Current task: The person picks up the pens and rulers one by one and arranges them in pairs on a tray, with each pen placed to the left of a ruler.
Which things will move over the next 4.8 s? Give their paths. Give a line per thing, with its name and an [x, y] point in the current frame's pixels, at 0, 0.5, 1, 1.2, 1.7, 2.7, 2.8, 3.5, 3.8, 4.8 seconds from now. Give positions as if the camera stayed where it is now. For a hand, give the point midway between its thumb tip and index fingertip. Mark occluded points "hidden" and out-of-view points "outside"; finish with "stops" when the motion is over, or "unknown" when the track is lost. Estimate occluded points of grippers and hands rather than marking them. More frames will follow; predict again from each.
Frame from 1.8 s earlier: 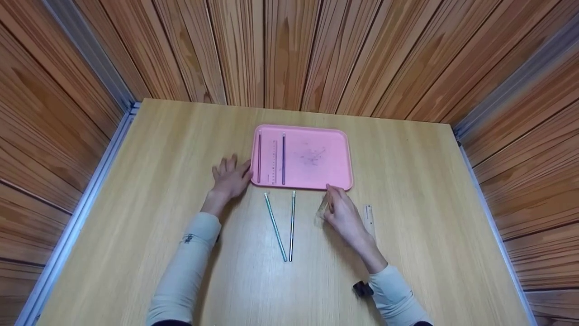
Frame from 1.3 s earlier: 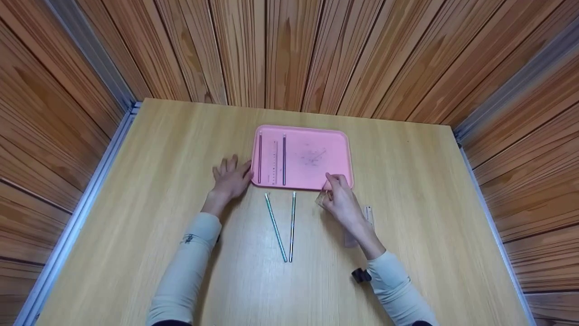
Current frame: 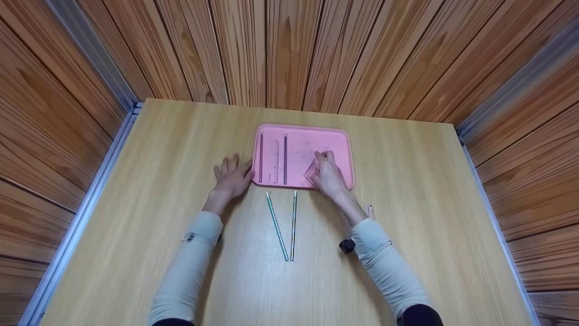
clear triangular set square: [310, 171] [306, 167] [304, 164] [300, 163] [297, 164] [296, 164] [296, 164] [301, 164] stops
right hand: [320, 163] [316, 165] [313, 161] [310, 160] [306, 164] [301, 165] [300, 166] [291, 173] [284, 177] [275, 190]

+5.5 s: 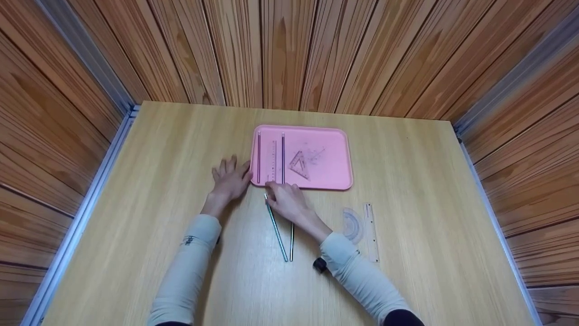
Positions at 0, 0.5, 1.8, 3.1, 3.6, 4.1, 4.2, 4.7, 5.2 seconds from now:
teal pencil: [276, 227] [275, 229] [275, 229] [285, 206] [293, 196] [299, 184] [301, 181] [309, 170] [314, 159]
right hand: [270, 192] [269, 200] [266, 201] [284, 175] [294, 167] [304, 154] [306, 151] [316, 140] [323, 130]

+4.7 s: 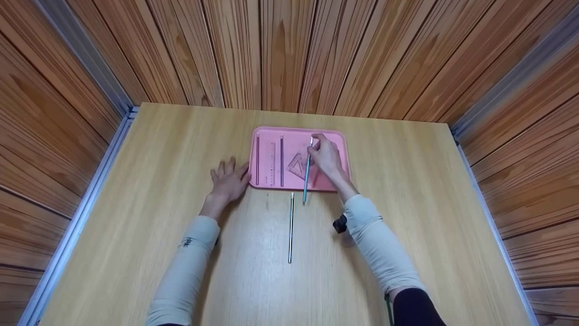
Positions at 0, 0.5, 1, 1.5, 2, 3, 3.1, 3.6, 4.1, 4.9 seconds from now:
teal pencil: [308, 171] [313, 161] [316, 156] [310, 164] stops
right hand: [315, 142] [322, 132] [324, 128] [313, 150] [310, 157] [316, 160] [318, 161] [326, 172] [334, 187] [342, 209]

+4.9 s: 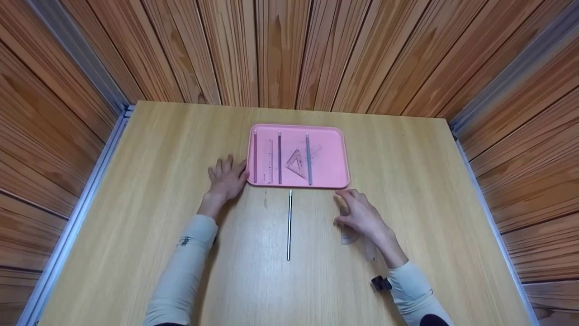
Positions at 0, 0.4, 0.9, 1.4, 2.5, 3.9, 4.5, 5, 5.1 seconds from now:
clear protractor: [348, 231] [348, 231] [348, 231] [347, 226] [344, 224] [341, 207] [338, 190] [333, 178] [332, 176]
right hand: [340, 206] [339, 218] [342, 225] [344, 226] [347, 221] [352, 194] [349, 177] [343, 165] [342, 163]

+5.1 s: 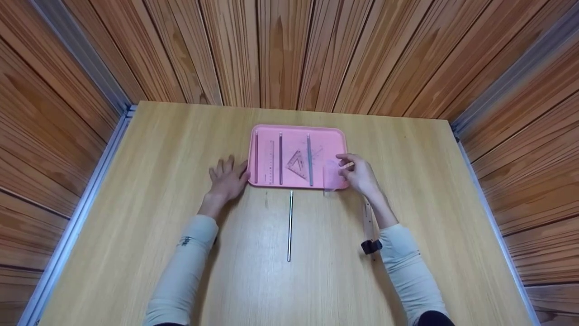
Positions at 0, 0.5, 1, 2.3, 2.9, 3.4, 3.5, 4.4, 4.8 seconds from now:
clear protractor: [333, 177] [329, 171] [326, 167] [320, 167] stops
right hand: [343, 165] [340, 159] [336, 156] [329, 161] [323, 162] [311, 169] [307, 172] [291, 191] [289, 194]

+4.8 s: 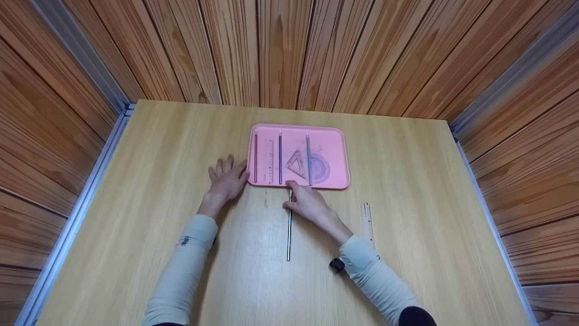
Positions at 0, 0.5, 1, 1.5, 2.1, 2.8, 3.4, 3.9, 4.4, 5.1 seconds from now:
shiny multicolored pencil: [289, 226] [288, 229] [293, 229] [294, 226] [301, 214] [314, 190] [326, 172] [329, 163] stops
right hand: [289, 194] [289, 201] [289, 202] [289, 200] [294, 190] [313, 173] [328, 160] stops

